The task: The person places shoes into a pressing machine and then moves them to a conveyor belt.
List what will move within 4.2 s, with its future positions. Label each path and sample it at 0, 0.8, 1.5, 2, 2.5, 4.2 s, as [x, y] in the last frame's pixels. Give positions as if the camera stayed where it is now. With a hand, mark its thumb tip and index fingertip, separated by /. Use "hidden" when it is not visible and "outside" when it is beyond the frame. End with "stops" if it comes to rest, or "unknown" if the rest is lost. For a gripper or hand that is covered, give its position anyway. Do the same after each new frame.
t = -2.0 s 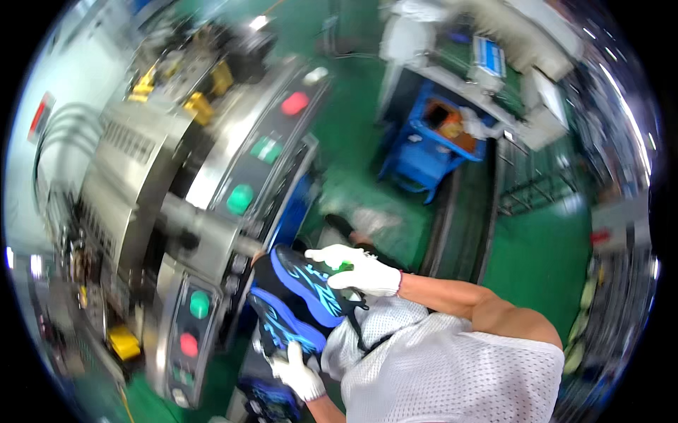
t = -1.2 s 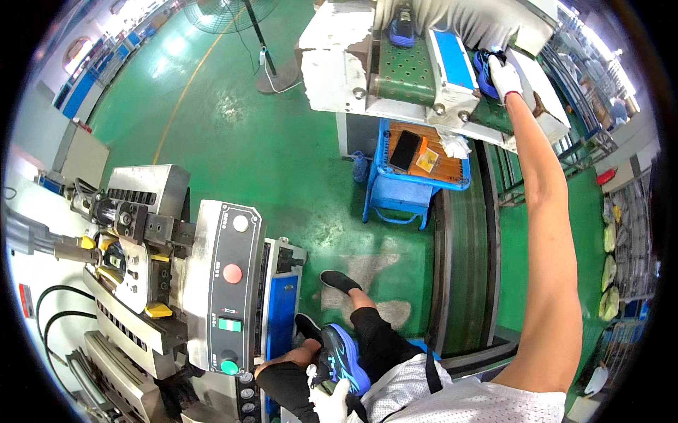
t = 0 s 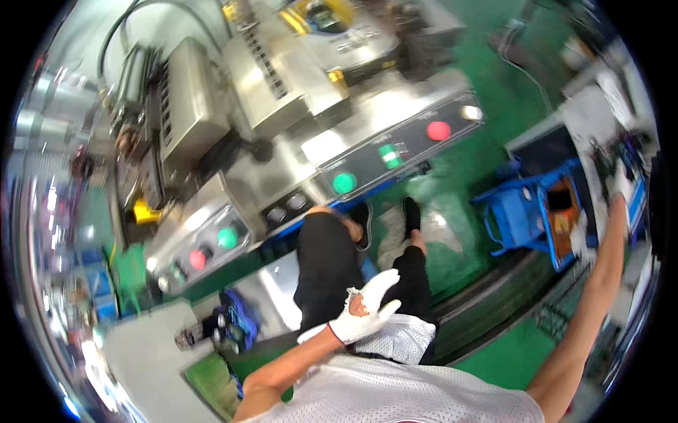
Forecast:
black and blue sneaker: [630, 157] hidden hidden hidden [600, 145] [600, 145]
black and blue sneaker: [323, 15] hidden hidden hidden hidden [325, 266]
black and blue sneaker: hidden outside outside [249, 396] [239, 369] [380, 34]
left hand: [397, 304]/[395, 278] [260, 370]/[258, 368] outside [269, 387]/[265, 392] [257, 349]/[248, 344] [315, 292]/[320, 273]
right hand: [611, 168]/[620, 155] [258, 317]/[238, 297] [229, 355]/[205, 347] [239, 368]/[211, 359] [270, 352]/[266, 336] [397, 63]/[410, 52]

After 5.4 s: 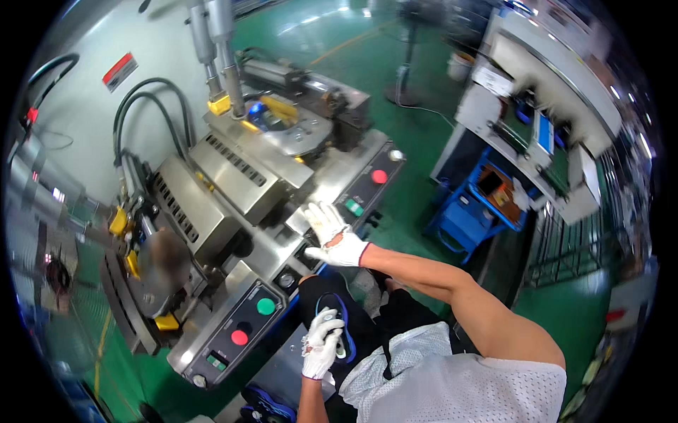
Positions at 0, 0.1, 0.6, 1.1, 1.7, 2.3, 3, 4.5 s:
black and blue sneaker: [334, 328] [342, 323] [526, 160] [522, 112] hidden hidden hidden hidden
black and blue sneaker: hidden hidden hidden hidden hidden hidden [133, 272] [281, 394]
black and blue sneaker: outside outside outside outside outside outside [322, 350] [190, 296]
left hand: [338, 332]/[342, 325] [332, 324]/[335, 317] [501, 260]/[521, 236] [399, 316]/[395, 299] [308, 422]/[301, 421] outside [237, 354]/[211, 329] [309, 392]/[288, 396]
right hand: [308, 252]/[309, 211] [335, 279]/[336, 231] [495, 180]/[522, 174] [510, 112]/[513, 114] [343, 311]/[332, 289] [318, 375]/[290, 369] [307, 341]/[291, 342] [214, 294]/[207, 277]

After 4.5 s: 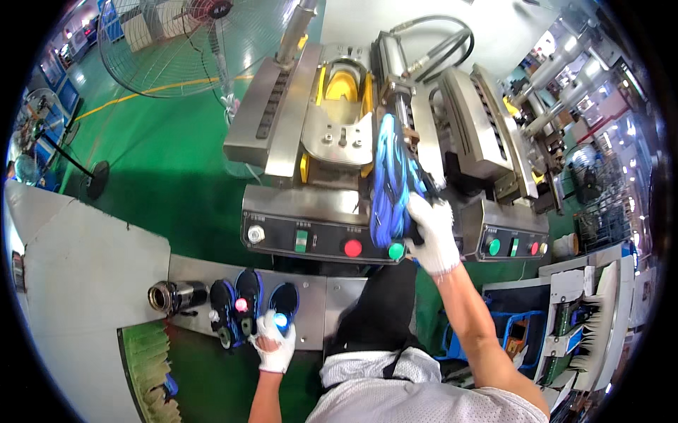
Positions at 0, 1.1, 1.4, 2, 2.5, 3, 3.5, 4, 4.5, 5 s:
black and blue sneaker: [282, 309] [284, 304] [288, 314] [551, 332] [562, 371] hidden hidden hidden hidden [577, 352]
black and blue sneaker: [396, 182] [357, 94] hidden hidden hidden hidden hidden hidden hidden hidden
black and blue sneaker: [169, 386] [169, 386] [169, 386] [169, 386] [169, 386] [169, 386] [169, 386] [175, 369] [262, 390] [417, 351]
left hand: [291, 327]/[271, 312] [288, 326]/[270, 308] [276, 312]/[261, 295] [511, 354]/[530, 331] [419, 334]/[427, 314] [400, 340]/[397, 322] [236, 379]/[230, 379] [184, 377]/[165, 374] [261, 397]/[240, 384] [421, 322]/[436, 296]
right hand: [409, 204]/[407, 185] [350, 261]/[360, 212] [356, 279]/[366, 238] [512, 333]/[535, 337] [562, 367]/[561, 378] [524, 355]/[529, 357] [359, 315]/[354, 289] [247, 336]/[235, 307] [306, 344]/[299, 309] [423, 333]/[404, 333]

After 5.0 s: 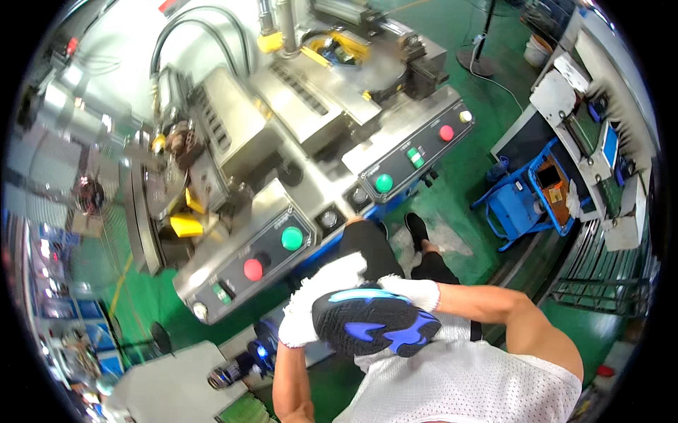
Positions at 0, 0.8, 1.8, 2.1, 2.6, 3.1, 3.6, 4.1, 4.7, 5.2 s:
black and blue sneaker: [334, 49] [349, 55] [373, 258] [370, 258] [388, 271] [592, 216] [624, 188] hidden hidden hidden
black and blue sneaker: [376, 320] [482, 190] [347, 55] [341, 54] [356, 47] [356, 47] hidden hidden hidden hidden
black and blue sneaker: outside outside outside outside outside outside outside outside [295, 418] [338, 389]
left hand: [352, 295]/[353, 262] [340, 44]/[342, 39] [376, 296]/[387, 282] [374, 295]/[386, 282] [379, 275]/[384, 267] [542, 272]/[563, 259] [448, 286]/[452, 267] [405, 293]/[400, 279] [289, 422]/outside [336, 395]/[325, 400]
right hand: [383, 295]/[368, 303] [499, 221]/[478, 213] [346, 53]/[362, 44] [346, 60]/[360, 49] [373, 212]/[381, 168] [533, 250]/[573, 234] [618, 185]/[621, 200] [516, 229]/[525, 218] [427, 244]/[409, 222] [437, 249]/[423, 227]

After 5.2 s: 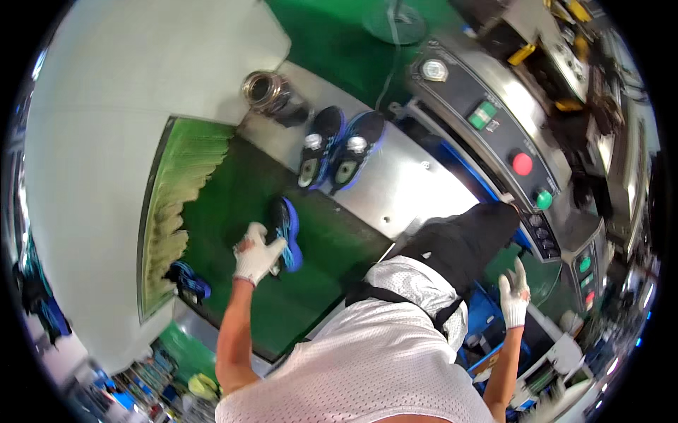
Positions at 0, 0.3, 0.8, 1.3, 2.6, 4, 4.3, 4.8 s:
black and blue sneaker: hidden hidden [589, 54] [536, 21] [389, 169] [567, 347] [540, 377] [532, 398]
black and blue sneaker: [284, 234] [441, 278] [554, 283] [585, 281] [552, 38] hidden hidden hidden
left hand: [282, 241]/[261, 229] [379, 273]/[392, 236] [571, 70]/[576, 46] [539, 10]/outside [379, 203]/[382, 182] [529, 310]/[549, 296] [505, 373]/[527, 375] [464, 269]/[477, 251]
right hand: [503, 280]/[518, 259] [470, 257]/[459, 237] [521, 268]/[505, 244] [538, 302]/[530, 264] [544, 25]/[551, 29] [501, 304]/[530, 308] [544, 370]/[538, 387] [540, 380]/[528, 386]

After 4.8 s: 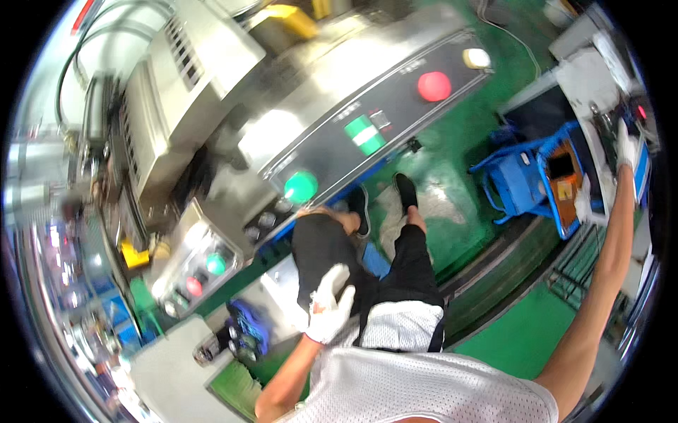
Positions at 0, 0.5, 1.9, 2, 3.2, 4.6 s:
black and blue sneaker: [634, 125] hidden hidden hidden [621, 109] [621, 109]
black and blue sneaker: hidden hidden hidden hidden [200, 46] [308, 276]
black and blue sneaker: hidden outside [268, 386] [269, 386] [320, 344] [320, 26]
left hand: [347, 294]/[337, 271] [289, 360]/[282, 360] [277, 380]/[265, 387] [275, 380]/[264, 387] [323, 311]/[305, 289] [307, 296]/[304, 277]
right hand: [614, 117]/[617, 134] [385, 226]/[390, 193] [338, 277]/[316, 251] [339, 279]/[318, 252] [339, 307]/[350, 268] [346, 45]/[364, 23]

